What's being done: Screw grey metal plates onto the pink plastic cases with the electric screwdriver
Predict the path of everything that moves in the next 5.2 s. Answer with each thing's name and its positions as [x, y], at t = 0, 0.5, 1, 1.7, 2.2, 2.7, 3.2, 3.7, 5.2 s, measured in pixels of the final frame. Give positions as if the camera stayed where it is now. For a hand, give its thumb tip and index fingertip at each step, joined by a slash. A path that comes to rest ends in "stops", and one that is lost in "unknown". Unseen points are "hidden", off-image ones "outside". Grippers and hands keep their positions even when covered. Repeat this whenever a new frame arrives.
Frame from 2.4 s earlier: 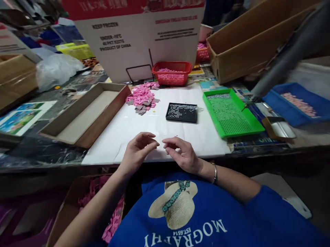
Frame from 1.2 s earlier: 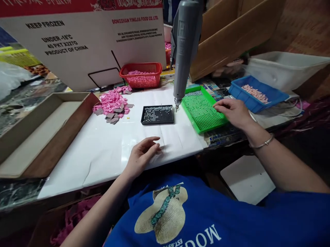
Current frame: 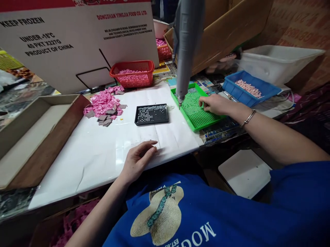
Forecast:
right hand: [205, 108]/[200, 107] [205, 109]/[198, 106] [205, 110]/[201, 109] [204, 110]/[194, 103] [205, 108]/[195, 102] [205, 109]/[196, 104] [203, 108]/[196, 105] [205, 107]/[197, 102] [202, 103]/[199, 104]

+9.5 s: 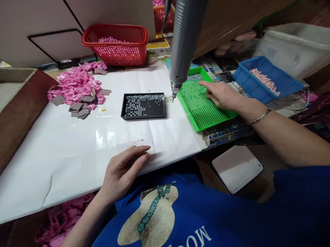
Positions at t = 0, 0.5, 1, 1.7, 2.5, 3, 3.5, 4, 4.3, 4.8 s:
right hand: [207, 95]/[198, 84] [212, 86]/[206, 79] [201, 80]/[203, 76] [208, 87]/[204, 90] [213, 92]/[211, 93] [211, 92]/[211, 94] [200, 113]/[204, 109] [188, 120]/[191, 99] [188, 117]/[193, 91] [186, 118]/[189, 93]

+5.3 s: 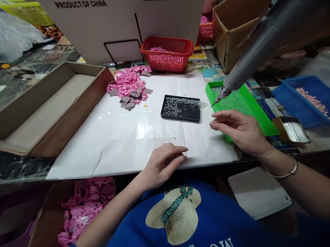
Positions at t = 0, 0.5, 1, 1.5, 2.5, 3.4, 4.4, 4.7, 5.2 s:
left hand: [183, 157]/[188, 152] [184, 160]/[190, 155] [183, 162]/[190, 155] [183, 162]/[190, 155] [183, 163]/[190, 155] [182, 162]/[189, 155] [182, 161]/[189, 155] [183, 160]/[189, 154] [169, 122]/[173, 116]
right hand: [212, 126]/[211, 117] [192, 106]/[184, 99] [191, 106]/[183, 100] [191, 109]/[188, 112] [190, 105]/[189, 107] [188, 108]/[188, 110] [187, 109]/[185, 113] [192, 108]/[184, 107] [195, 113]/[185, 114]

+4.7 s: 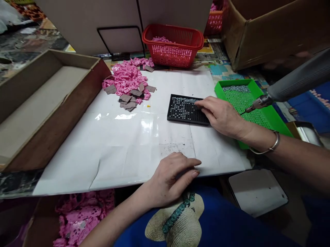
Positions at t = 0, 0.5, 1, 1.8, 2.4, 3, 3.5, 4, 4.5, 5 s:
black screw tray: [189, 110] [189, 110] [178, 130] [175, 131] stops
left hand: [196, 172]/[204, 165] [177, 126]/[182, 119] [163, 145]/[163, 145] [182, 137]/[177, 122] [168, 135]/[175, 124] [169, 134]/[173, 120] [171, 148]/[178, 136] [169, 150]/[176, 141] [166, 147]/[172, 146] [166, 147]/[174, 145]
right hand: [202, 110]/[192, 108] [204, 115]/[192, 115] [201, 132]/[187, 132] [186, 142]/[183, 123] [187, 128]/[174, 125] [188, 131]/[179, 123] [193, 146]/[188, 131] [172, 148]/[166, 127] [158, 139]/[152, 127] [161, 141]/[157, 127]

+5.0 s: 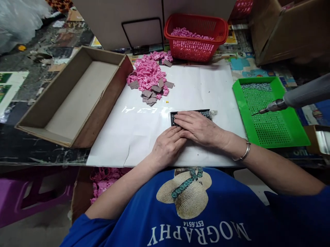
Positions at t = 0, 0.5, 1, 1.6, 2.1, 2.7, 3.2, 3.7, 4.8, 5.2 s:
right hand: [180, 134]/[175, 121] [198, 143]/[196, 123] [197, 134]/[200, 115] [200, 132]/[202, 117] [209, 121]/[208, 105] [209, 124]/[206, 111] [212, 121]/[212, 102] [211, 118]/[205, 102] [198, 150]/[194, 127] [194, 150]/[190, 124]

